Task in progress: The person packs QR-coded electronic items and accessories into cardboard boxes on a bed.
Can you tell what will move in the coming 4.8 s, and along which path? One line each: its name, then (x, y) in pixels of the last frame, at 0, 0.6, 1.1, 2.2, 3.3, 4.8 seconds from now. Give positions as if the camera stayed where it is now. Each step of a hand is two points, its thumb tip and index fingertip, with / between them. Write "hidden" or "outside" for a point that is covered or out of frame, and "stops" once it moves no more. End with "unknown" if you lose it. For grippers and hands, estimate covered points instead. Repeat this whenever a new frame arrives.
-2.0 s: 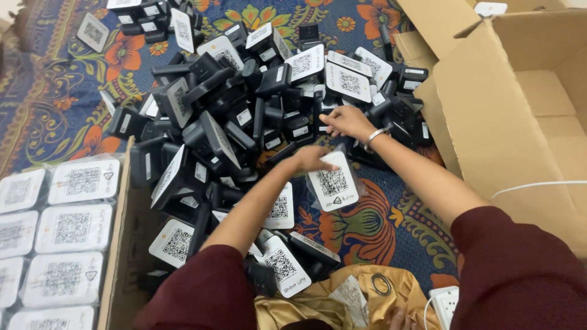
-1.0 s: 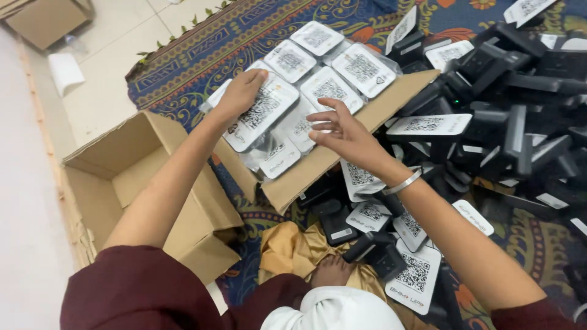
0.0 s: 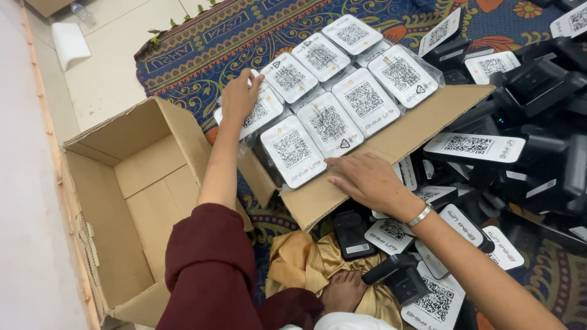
bagged white-faced QR device: (254, 112) (248, 124) (248, 124) hidden hidden hidden
left hand: (262, 76)/(252, 83) (344, 40)/(339, 32) outside outside outside outside
right hand: (333, 180)/(329, 160) (406, 157)/(403, 132) outside outside outside unknown

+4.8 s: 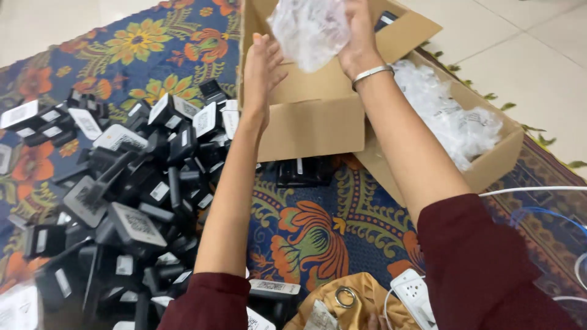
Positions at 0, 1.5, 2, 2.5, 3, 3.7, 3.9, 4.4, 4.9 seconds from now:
clear plastic bag: (310, 32) (165, 86) (201, 73) (197, 70) (207, 69) (214, 95) (217, 95) (197, 63) (184, 73)
left hand: (258, 41)/(267, 37) (134, 80)/(158, 84) (137, 74)/(166, 70) (156, 78)/(147, 57) (153, 84)/(138, 60) (175, 95)/(172, 96) (179, 98)/(167, 66) (162, 91)/(151, 83) (163, 90)/(192, 93)
right hand: (344, 6)/outside (189, 81)/(188, 81) (247, 30)/(239, 26) (241, 32)/(247, 45) (274, 32)/(266, 44) (255, 52)/(264, 84) (253, 73)/(262, 78) (250, 35)/(260, 47) (201, 114)/(216, 69)

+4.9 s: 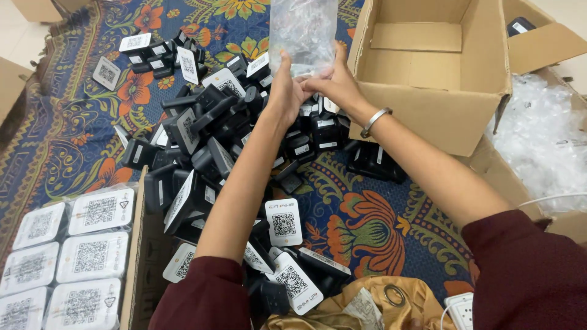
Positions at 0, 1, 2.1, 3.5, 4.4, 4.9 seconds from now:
clear plastic bag: (303, 39) (313, 158) (309, 151) (297, 125) (332, 174) (333, 188)
black QR device with white face: (323, 264) (323, 264) (347, 255) (335, 70) (330, 174) (330, 203)
left hand: (281, 51)/(299, 61) (306, 139)/(306, 140) (290, 125)/(303, 125) (288, 67)/(303, 53) (338, 125)/(335, 123) (315, 159)/(315, 153)
right hand: (308, 83)/(332, 41) (328, 235)/(326, 224) (350, 247)/(330, 242) (370, 33)/(358, 67) (348, 153)/(342, 150) (362, 180)/(345, 183)

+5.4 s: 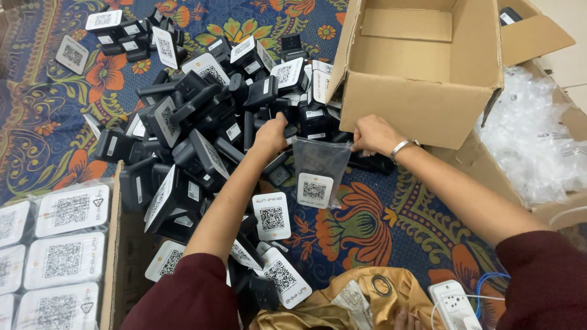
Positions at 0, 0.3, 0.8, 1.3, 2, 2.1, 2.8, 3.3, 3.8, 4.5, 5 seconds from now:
clear plastic bag: (319, 172) (315, 172) (313, 182) (319, 190) (251, 171) (224, 177) outside outside outside outside outside
black QR device with white face: (315, 190) (311, 188) (309, 193) (316, 198) (245, 171) (217, 176) outside outside outside outside outside
cardboard box filled with bagged QR devices: (57, 257) (57, 257) (57, 257) (57, 257) (57, 257) (57, 257) (57, 257) (57, 257) (57, 257) (57, 257) (30, 308)
left hand: (285, 143)/(282, 123) (301, 155)/(299, 148) (307, 158)/(301, 153) (323, 194)/(324, 172) (239, 136)/(227, 134) (205, 141)/(192, 143) outside outside outside outside (104, 315)/(90, 291)
right hand: (350, 147)/(358, 145) (328, 168)/(328, 158) (316, 155)/(316, 156) (325, 163)/(328, 158) (243, 147)/(232, 137) (211, 149)/(203, 141) outside outside outside (111, 285)/(105, 245) (118, 289)/(91, 259)

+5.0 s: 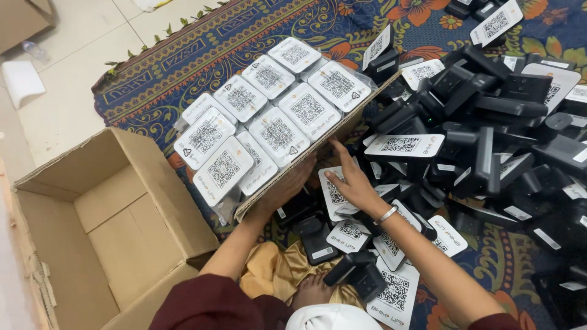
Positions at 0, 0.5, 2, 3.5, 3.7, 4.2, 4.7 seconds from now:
empty open cardboard box: outside outside outside outside outside (357, 63) (297, 108)
cardboard box filled with bagged QR devices: (280, 128) (279, 128) (238, 54) stops
left hand: (293, 174)/(306, 153) (279, 153)/(302, 130) (436, 84)/(435, 72) outside (473, 26)/(473, 1) (266, 38)/outside (220, 100)/(226, 81)
right hand: (325, 174)/(335, 140) (317, 181)/(325, 151) (446, 137)/(454, 113) outside (547, 148)/(546, 138) (364, 147)/(362, 136) (293, 207)/(302, 200)

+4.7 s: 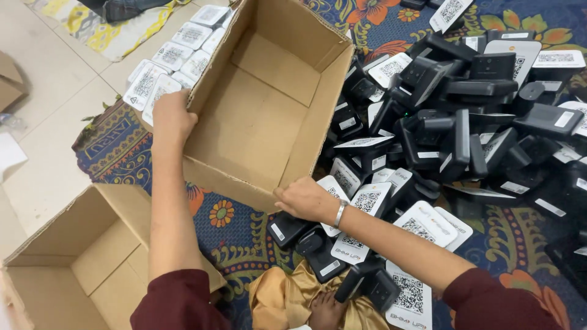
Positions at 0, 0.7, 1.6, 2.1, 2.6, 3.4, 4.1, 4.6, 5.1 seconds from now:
empty open cardboard box: (261, 105) (262, 128) (258, 120) (250, 121) (261, 107) (259, 111) (245, 148) (282, 141) (282, 141)
black device with white label: hidden hidden hidden hidden hidden (335, 143) (402, 127) (518, 218) (564, 323)
left hand: (187, 113)/(190, 93) (336, 121)/(326, 104) (325, 141)/(326, 131) (310, 141)/(312, 130) (311, 129)/(310, 120) (315, 135)/(317, 126) (313, 167)/(313, 163) (538, 168)/(547, 151) outside
right hand: (277, 204)/(285, 196) (337, 166)/(334, 168) (338, 152)/(337, 153) (371, 161)/(369, 162) (289, 179)/(289, 152) (342, 132)/(331, 123) (419, 123)/(416, 117) (547, 212)/(538, 207) outside/(585, 296)

